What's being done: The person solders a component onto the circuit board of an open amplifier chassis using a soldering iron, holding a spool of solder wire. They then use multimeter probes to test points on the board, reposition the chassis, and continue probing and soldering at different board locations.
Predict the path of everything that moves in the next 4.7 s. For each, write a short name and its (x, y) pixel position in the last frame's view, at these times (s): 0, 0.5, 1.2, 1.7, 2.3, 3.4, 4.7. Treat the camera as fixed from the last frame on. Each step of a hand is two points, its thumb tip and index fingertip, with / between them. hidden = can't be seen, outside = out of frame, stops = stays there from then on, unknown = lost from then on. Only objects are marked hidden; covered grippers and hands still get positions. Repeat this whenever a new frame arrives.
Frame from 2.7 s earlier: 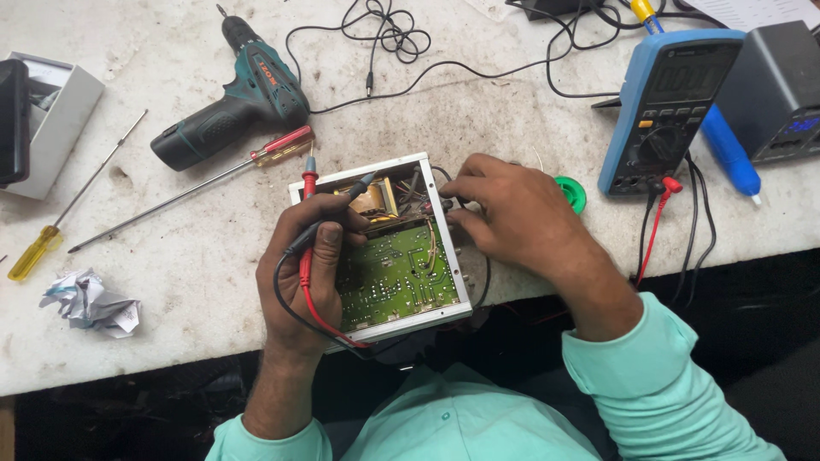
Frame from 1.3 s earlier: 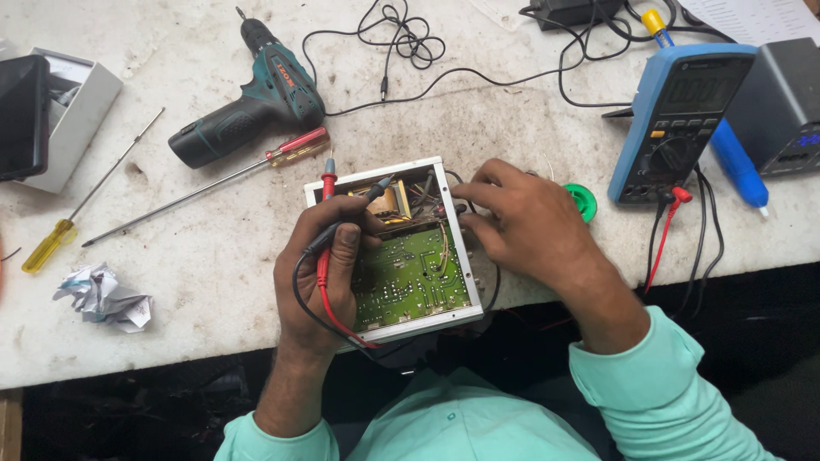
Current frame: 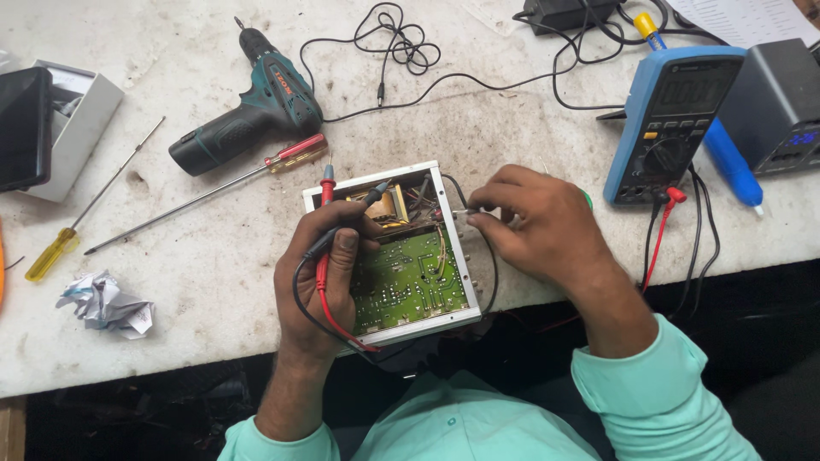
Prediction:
red multimeter probe: (324, 230) (395, 308) (461, 359) (462, 360) (465, 360) (133, 445) (387, 179)
black multimeter probe: (346, 220) (443, 309) (492, 338) (489, 339) (487, 338) (601, 337) (472, 259)
small fuse with black cap: (477, 211) (498, 262) (500, 277) (496, 275) (490, 281) (618, 248) (466, 196)
left hand: (355, 234)/(362, 207) (427, 338)/(432, 310) (492, 396)/(509, 365) (488, 398)/(503, 356) (498, 407)/(507, 359) (215, 408)/(162, 375) (418, 183)/(426, 180)
right hand: (476, 221)/(476, 203) (500, 273)/(497, 252) (525, 283)/(504, 272) (520, 283)/(500, 274) (510, 282)/(492, 277) (623, 236)/(592, 242) (485, 191)/(471, 190)

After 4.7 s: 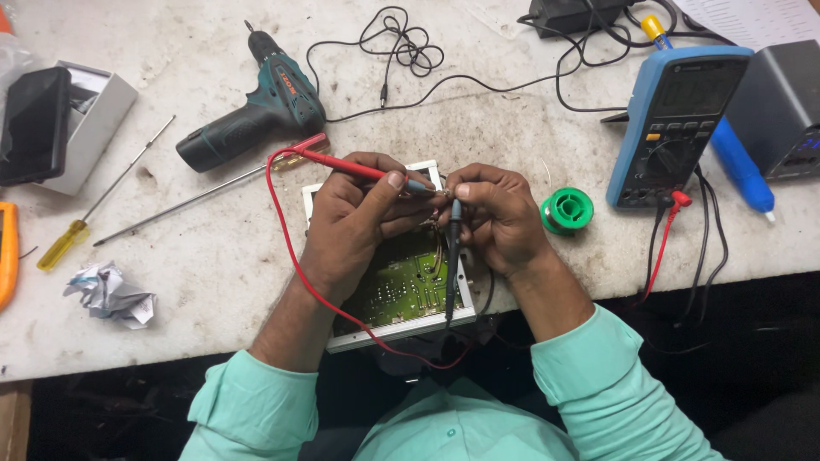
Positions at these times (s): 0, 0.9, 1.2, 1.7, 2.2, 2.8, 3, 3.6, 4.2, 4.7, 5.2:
red multimeter probe: (361, 172) (365, 169) (364, 168) (363, 169) (367, 170) (366, 170) (365, 170) (363, 172) (365, 171) (366, 175) (427, 250)
black multimeter probe: (452, 256) (452, 256) (451, 257) (451, 258) (452, 259) (452, 257) (451, 257) (448, 259) (450, 259) (451, 262) (454, 222)
left hand: (392, 175)/(402, 173) (398, 177)/(405, 174) (398, 177)/(406, 173) (398, 178)/(406, 174) (401, 179)/(407, 175) (400, 181)/(408, 174) (400, 180)/(407, 173) (396, 182)/(404, 175) (396, 177)/(404, 175) (398, 182)/(404, 181) (451, 234)/(442, 193)
right hand: (466, 187)/(452, 186) (466, 187)/(449, 187) (465, 187)/(448, 188) (465, 187)/(449, 188) (467, 188)/(450, 188) (468, 188)/(451, 188) (467, 188)/(451, 188) (463, 189)/(446, 188) (461, 189)/(448, 192) (462, 192)/(448, 191) (476, 174)/(462, 167)

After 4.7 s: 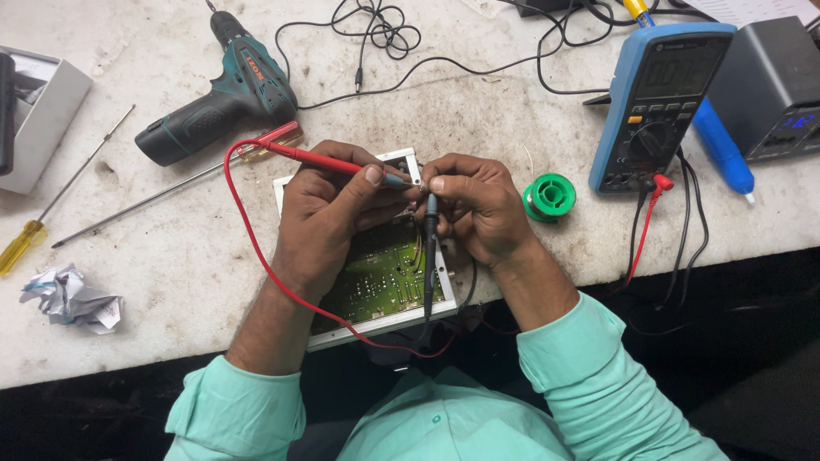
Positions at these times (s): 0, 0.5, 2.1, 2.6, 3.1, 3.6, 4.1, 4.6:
red multimeter probe: (337, 164) (404, 242) hidden hidden hidden (358, 306) (366, 288) (368, 281)
black multimeter probe: (430, 252) (431, 212) hidden hidden hidden (373, 266) (379, 251) (378, 249)
small fuse with black cap: (424, 186) (431, 164) hidden hidden hidden (503, 220) (502, 197) (478, 190)
left hand: (372, 171)/(379, 170) (429, 225)/(418, 182) unknown
right hand: (440, 180)/(426, 180) (454, 161)/(439, 154) unknown

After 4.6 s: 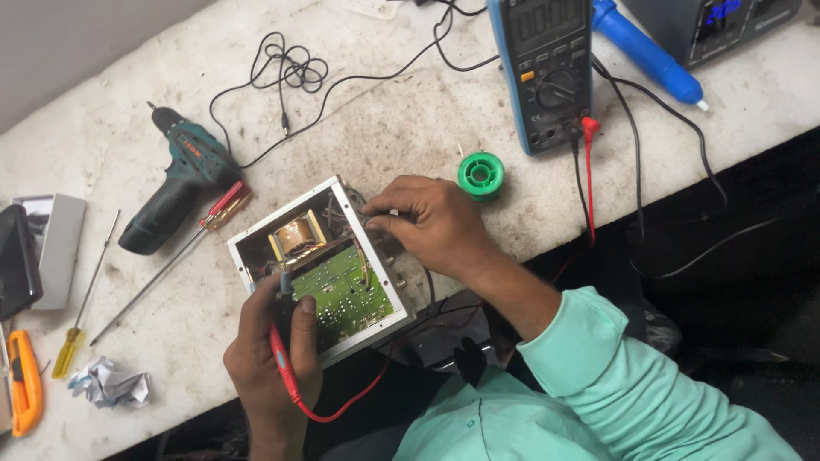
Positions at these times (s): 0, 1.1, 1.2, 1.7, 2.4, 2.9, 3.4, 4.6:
red multimeter probe: (279, 348) (259, 349) (256, 350) (254, 353) (247, 361) (247, 368) stops
black multimeter probe: (284, 311) (264, 307) (263, 309) (259, 311) (251, 320) (251, 326) stops
left hand: (307, 301)/(282, 274) (283, 304)/(261, 277) (280, 305)/(259, 278) (277, 309)/(257, 281) (270, 317)/(248, 289) (269, 324)/(249, 295) (267, 324)/(244, 297) (262, 327)/(239, 300)
right hand: (376, 224)/(369, 212) (348, 219)/(348, 210) (345, 217)/(349, 212) (339, 219)/(346, 213) (332, 226)/(340, 220) (326, 228)/(340, 227) (326, 232)/(332, 225) (334, 229)/(343, 223)

